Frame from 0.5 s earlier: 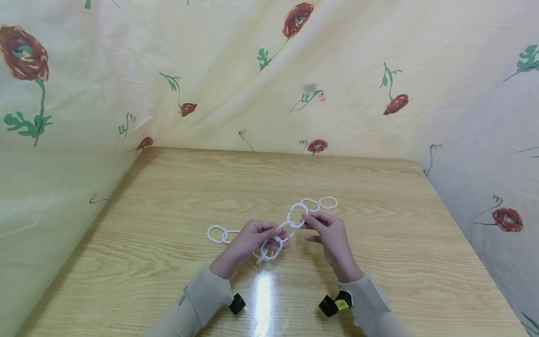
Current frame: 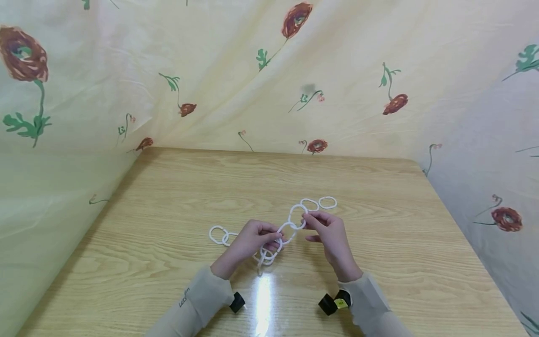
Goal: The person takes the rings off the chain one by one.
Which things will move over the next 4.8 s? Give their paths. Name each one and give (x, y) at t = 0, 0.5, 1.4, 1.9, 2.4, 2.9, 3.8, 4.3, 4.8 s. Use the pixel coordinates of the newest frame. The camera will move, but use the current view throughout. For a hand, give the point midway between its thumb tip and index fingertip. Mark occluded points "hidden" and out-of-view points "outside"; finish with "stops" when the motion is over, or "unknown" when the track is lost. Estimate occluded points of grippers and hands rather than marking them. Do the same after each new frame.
white plastic ring: (298, 217) (298, 223) (296, 228) (295, 228) (294, 228) (295, 228) (325, 212) (339, 205) (346, 201)
right hand: (311, 215) (311, 217) (308, 224) (306, 225) (305, 226) (307, 225) (339, 210) (353, 205) (359, 202)

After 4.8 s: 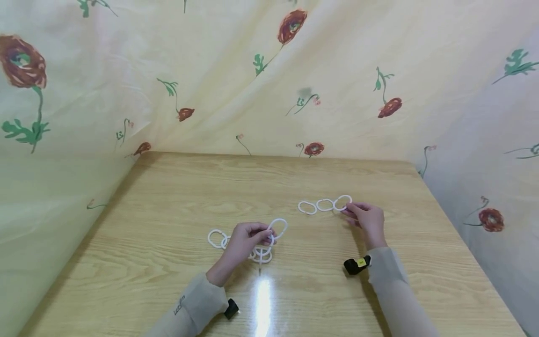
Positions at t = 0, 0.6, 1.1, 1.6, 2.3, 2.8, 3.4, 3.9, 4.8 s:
right hand: (355, 204) (357, 204) (356, 205) (356, 208) (347, 211) (324, 217) (304, 230) stops

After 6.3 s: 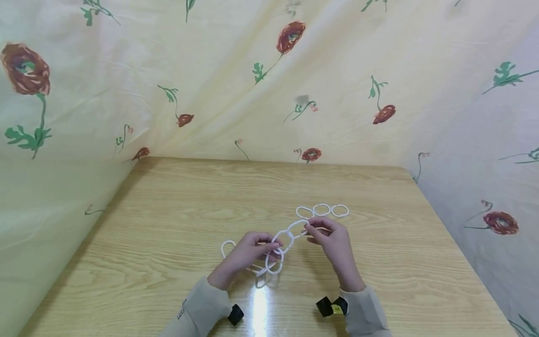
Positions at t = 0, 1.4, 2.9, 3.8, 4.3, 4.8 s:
white plastic ring: (298, 228) (291, 229) (289, 230) (293, 226) (305, 216) (306, 216)
white plastic ring: (283, 242) (279, 234) (276, 229) stops
left hand: (289, 247) (284, 240) (281, 235) stops
right hand: (315, 225) (307, 231) (304, 234) (309, 228) (321, 219) (325, 219)

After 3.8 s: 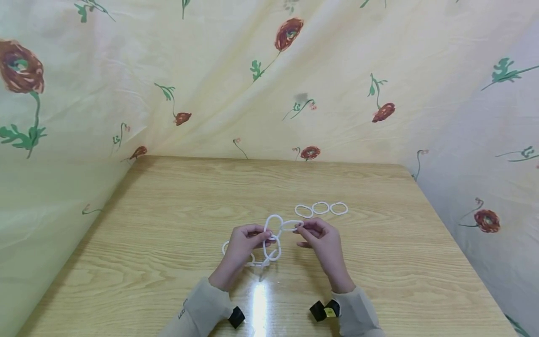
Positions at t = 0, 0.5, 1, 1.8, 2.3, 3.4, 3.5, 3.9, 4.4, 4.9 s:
white plastic ring: (291, 226) (304, 215) (305, 215) (303, 221) stops
white plastic ring: (274, 227) (273, 227) (273, 227) (273, 228) (274, 229) (275, 230) (275, 230) (276, 230) (277, 231) (280, 237)
left hand: (280, 233) (279, 233) (279, 234) (280, 234) (280, 235) (281, 236) (281, 236) (282, 237) (282, 237) (286, 242)
right hand: (308, 227) (320, 218) (324, 218) (321, 223) (320, 223) (323, 224) (323, 223) (319, 219) (307, 220) (299, 222)

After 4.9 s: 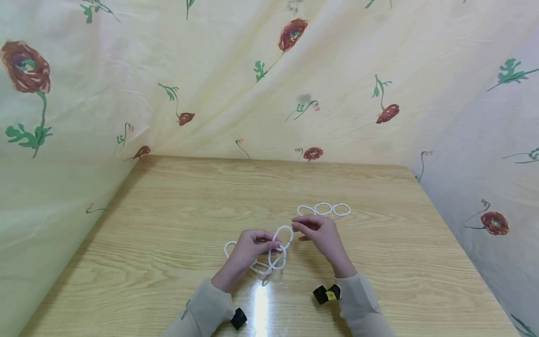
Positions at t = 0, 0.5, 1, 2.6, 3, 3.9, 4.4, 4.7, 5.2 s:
white plastic ring chain: (267, 260) (268, 261) (269, 260) (270, 259) (270, 258) (267, 245) (265, 243) stops
white plastic ring: (283, 238) (283, 239) (283, 239) (290, 227) (293, 224) (297, 222) (294, 222) (291, 222) (284, 225)
left hand: (288, 243) (289, 244) (289, 243) (294, 246) (294, 247) (283, 230) (280, 228) stops
right hand: (302, 222) (299, 228) (300, 232) (308, 221) (311, 220) (314, 218) (312, 223) (307, 226) (298, 232)

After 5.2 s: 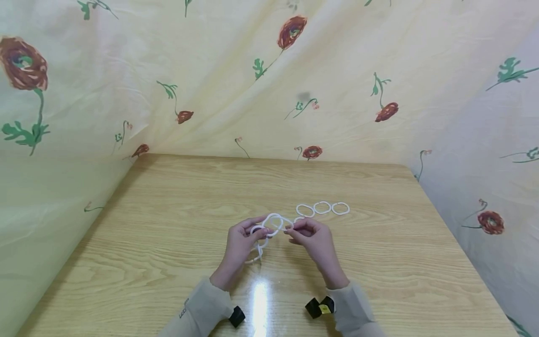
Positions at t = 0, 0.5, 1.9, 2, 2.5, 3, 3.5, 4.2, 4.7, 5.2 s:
white plastic ring: (283, 224) (280, 223) (282, 223) (282, 223) (284, 224) (285, 225) (287, 224) (290, 223) (312, 212) (321, 216)
right hand: (297, 230) (294, 233) (297, 234) (297, 234) (301, 234) (301, 235) (303, 235) (306, 230) (328, 216) (338, 216)

